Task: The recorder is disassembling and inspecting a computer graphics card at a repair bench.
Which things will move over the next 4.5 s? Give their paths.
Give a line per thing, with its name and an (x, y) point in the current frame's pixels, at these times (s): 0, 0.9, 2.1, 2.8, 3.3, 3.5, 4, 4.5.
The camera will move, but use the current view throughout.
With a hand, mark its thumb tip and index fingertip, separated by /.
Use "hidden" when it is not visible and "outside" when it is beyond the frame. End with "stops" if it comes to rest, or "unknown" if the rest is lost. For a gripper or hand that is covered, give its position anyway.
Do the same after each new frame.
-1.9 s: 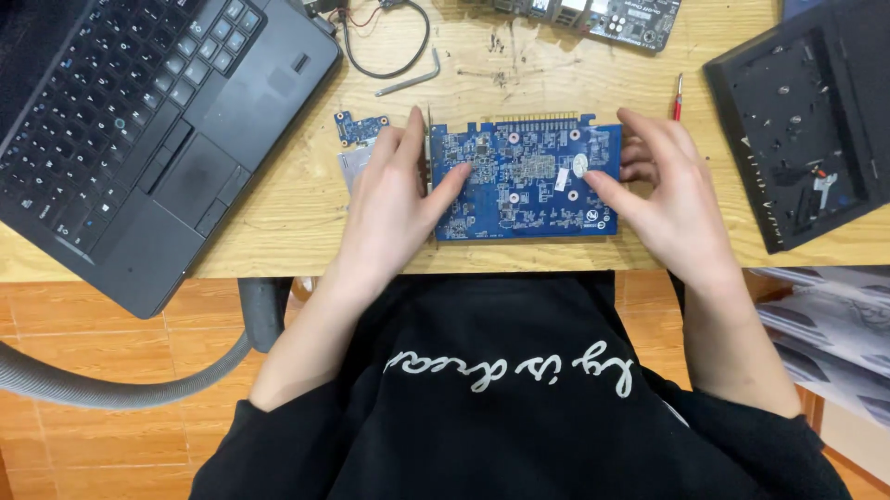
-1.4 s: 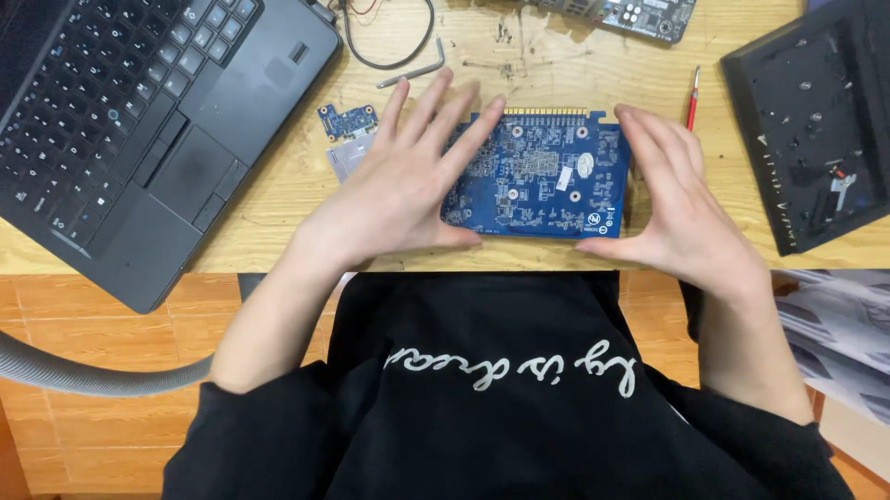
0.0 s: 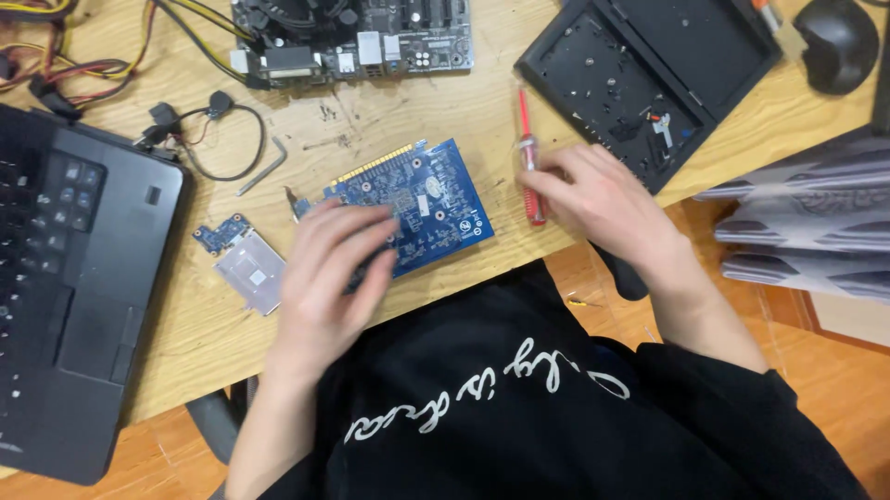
red screwdriver handle: (533, 187) (481, 260) (519, 233) (503, 124) (510, 121) (488, 139) (470, 156) (460, 189)
red reversible screwdriver shaft: (523, 108) (412, 224) (90, 257) (368, 237) (364, 232) (358, 234) (356, 227) (336, 220)
left hand: (393, 250)/(387, 222) (413, 240)/(385, 173) (130, 249)/(147, 236) (378, 252)/(380, 223) (373, 250)/(372, 223) (367, 247)/(364, 221) (360, 239)/(358, 214) (324, 230)/(352, 200)
right hand: (552, 201)/(523, 178) (487, 267)/(474, 234) (511, 241)/(497, 202) (501, 141)/(482, 119) (514, 126)/(491, 102) (489, 145)/(468, 120) (472, 162)/(451, 146) (453, 209)/(436, 174)

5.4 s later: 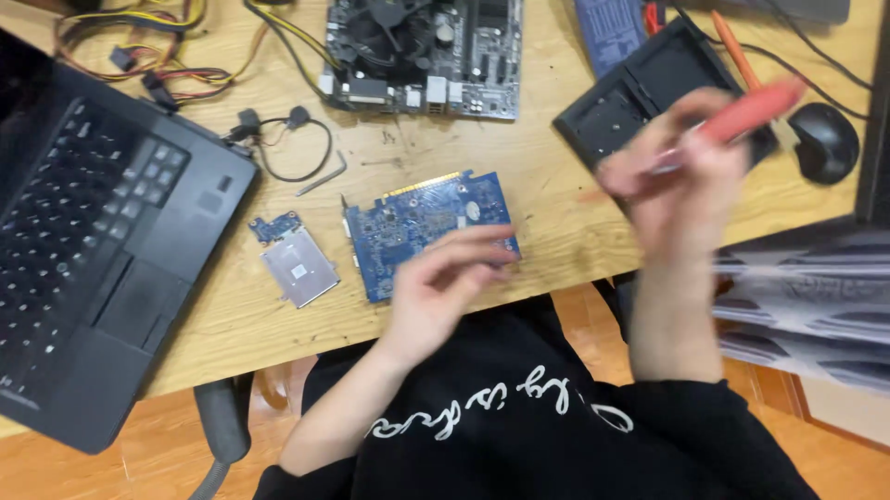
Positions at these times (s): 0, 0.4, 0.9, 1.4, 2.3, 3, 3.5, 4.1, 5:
red screwdriver handle: (733, 122) (633, 117) (570, 223) (575, 213) (659, 259) (628, 212) (625, 208) (654, 193) (577, 170)
red reversible screwdriver shaft: (619, 183) (596, 218) (570, 257) (547, 291) (524, 266) (524, 245) (525, 244) (547, 222) (495, 203)
small silver screw: hidden hidden hidden hidden (468, 268) (467, 260) (484, 259) (504, 234) (456, 217)
left hand: (481, 271)/(488, 243) (439, 249)/(448, 218) (495, 286)/(489, 255) (479, 287)/(468, 267) (471, 271)/(452, 257) (475, 269)/(456, 248) (477, 273)/(455, 240) (416, 334)/(376, 203) (403, 318)/(407, 237)
right hand: (692, 137)/(686, 114) (620, 138)/(632, 121) (537, 261)/(530, 252) (535, 232)/(521, 232) (623, 267)/(579, 260) (596, 221)/(568, 227) (599, 214)/(572, 230) (625, 194)/(601, 215) (552, 172)/(536, 179)

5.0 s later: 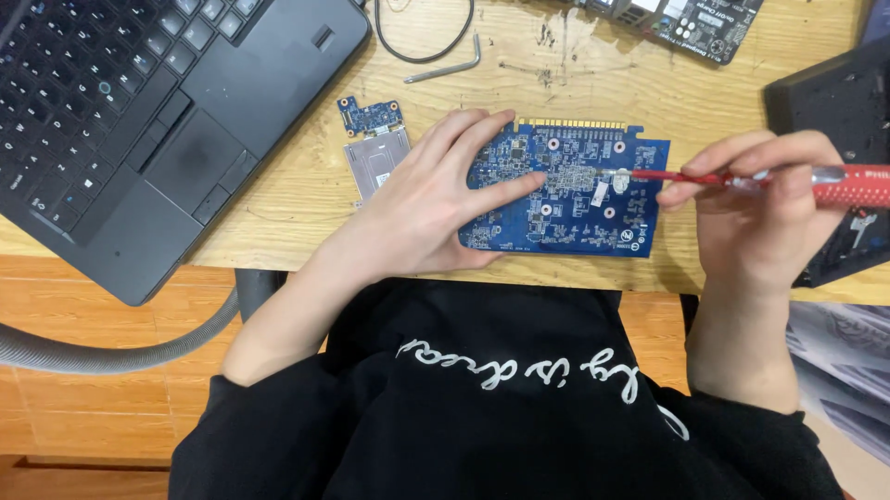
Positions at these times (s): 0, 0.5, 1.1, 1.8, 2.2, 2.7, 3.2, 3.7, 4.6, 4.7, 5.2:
red screwdriver handle: (827, 185) (788, 163) (753, 169) (658, 114) (634, 67) (635, 75) (632, 74) (585, 64) (630, 90) (635, 87) (635, 98)
red reversible screwdriver shaft: (673, 176) (637, 150) (612, 148) (579, 144) hidden hidden hidden hidden hidden hidden hidden
small silver screw: (609, 172) (574, 142) (559, 140) hidden hidden hidden hidden hidden hidden hidden hidden
left hand: (489, 260)/(544, 177) (493, 256)/(544, 173) (494, 252)/(546, 174) (495, 248)/(545, 177) (524, 246)/(549, 164) (574, 139)/(565, 112) (570, 132)/(573, 112) (564, 136)/(570, 110) (607, 122)/(631, 58) (623, 141)/(635, 64) (619, 150)/(631, 86)
right hand: (795, 175)/(744, 167) (720, 144)/(694, 138) (679, 145)/(661, 147) (590, 121)/(598, 117) (565, 111)/(588, 102) (566, 112)/(598, 97) (672, 118)/(696, 23) (634, 133)/(661, 29) (658, 119)/(658, 67) (633, 117)/(653, 51) (608, 143)/(630, 65)

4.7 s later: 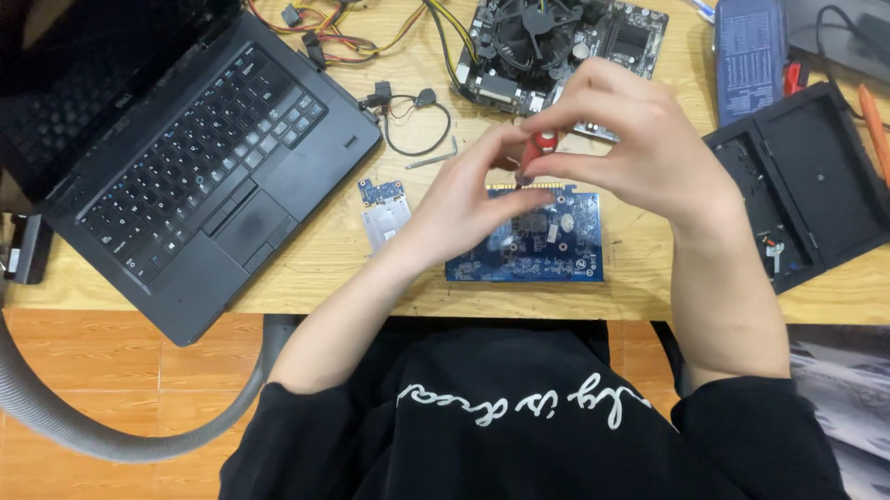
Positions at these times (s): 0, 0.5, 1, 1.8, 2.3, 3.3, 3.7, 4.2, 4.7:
red screwdriver handle: (537, 150) (540, 157) (548, 156) (524, 159) (561, 192) (637, 259) (725, 248) (779, 264) (763, 252)
red reversible screwdriver shaft: hidden hidden hidden hidden hidden hidden (645, 270) (632, 253) (625, 251)
left hand: (543, 187)/(538, 140) (545, 197)/(541, 155) (537, 194)/(537, 140) (529, 193)/(515, 142) (542, 247)/(545, 181) (577, 246)/(587, 244) (571, 256)/(577, 241) (559, 257)/(555, 237) (566, 259)/(557, 239)
right hand: (538, 166)/(534, 124) (526, 184)/(523, 133) (530, 183)/(515, 117) (531, 185)/(522, 128) unknown

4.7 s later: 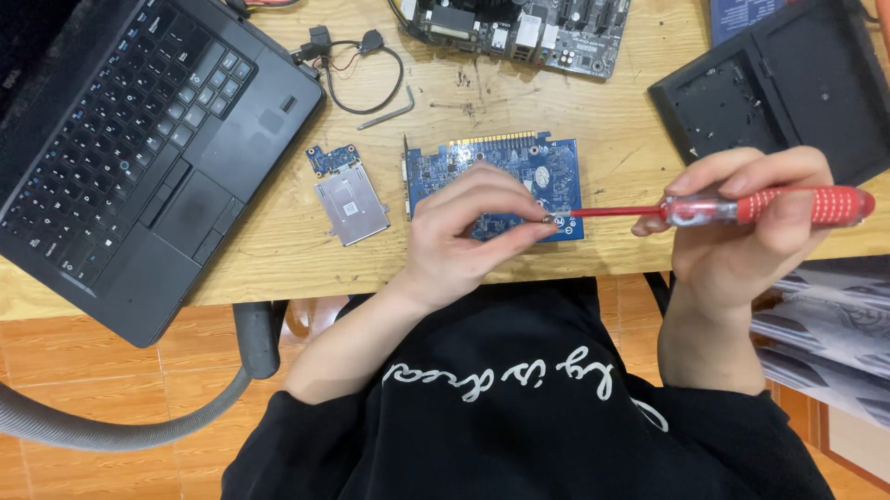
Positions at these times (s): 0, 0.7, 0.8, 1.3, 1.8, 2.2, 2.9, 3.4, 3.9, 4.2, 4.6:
red screwdriver handle: (772, 208) (774, 203) (773, 204) (726, 160) (790, 159) (762, 165) (687, 174) (590, 204) (589, 200) (585, 203) (591, 208)
red reversible screwdriver shaft: (612, 211) (612, 210) (612, 210) (607, 201) (665, 184) (629, 193) (578, 192) hidden hidden hidden hidden
small silver screw: (549, 217) (542, 215) (542, 215) (554, 221) (602, 196) (573, 204) (539, 202) hidden hidden hidden hidden
left hand: (544, 231)/(533, 211) (538, 229)/(530, 211) (538, 228)/(529, 211) (551, 233)/(533, 204) (539, 237)/(535, 157) (539, 243)/(535, 163) (537, 241)/(535, 163) (531, 241)/(536, 161) (547, 220)/(547, 177) (550, 217)/(555, 199) (556, 234)/(579, 184)
right hand: (794, 192)/(739, 191) (814, 190)/(737, 188) (809, 188)/(735, 182) (773, 146)/(697, 178) (857, 146)/(779, 164) (775, 147)/(736, 171) (658, 152)/(656, 160) (536, 204)/(562, 187) (535, 206)/(552, 185) (586, 245)/(565, 156) (600, 235)/(595, 186)

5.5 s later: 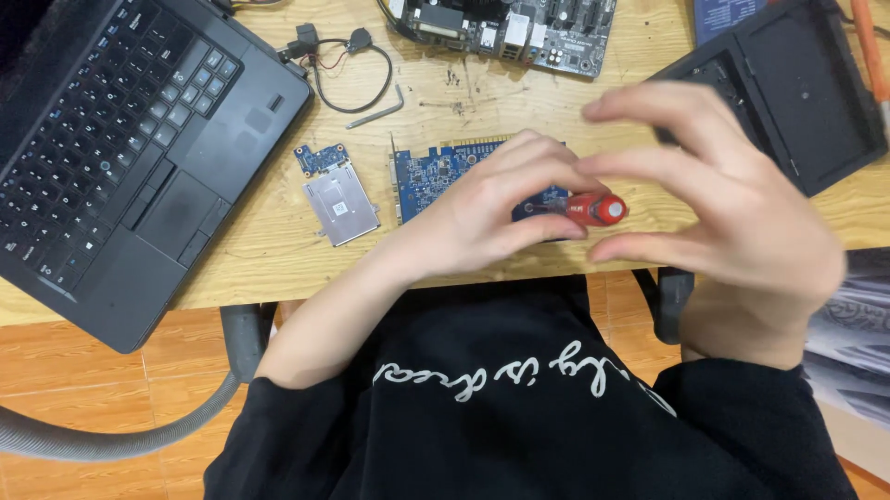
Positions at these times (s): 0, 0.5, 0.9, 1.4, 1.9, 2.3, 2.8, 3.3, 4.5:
red screwdriver handle: (595, 210) (587, 224) (592, 223) (601, 224) (595, 222) (592, 216) (603, 210) hidden (729, 71)
red reversible screwdriver shaft: hidden hidden hidden hidden hidden (542, 208) (544, 205) outside hidden
left hand: (574, 239)/(589, 187) (568, 250)/(587, 198) (573, 246)/(582, 193) (561, 239)/(573, 197) (558, 247)/(585, 195) (480, 201)/(480, 132) (481, 223)/(475, 147) (481, 221)/(477, 147) (495, 213)/(499, 166)
right hand: (590, 258)/(598, 172) (586, 275)/(590, 188) (577, 282)/(575, 194) (589, 248)/(579, 211) (578, 255)/(601, 198) (562, 251)/(582, 199) (580, 235)/(594, 187) outside (714, 75)/(734, 67)

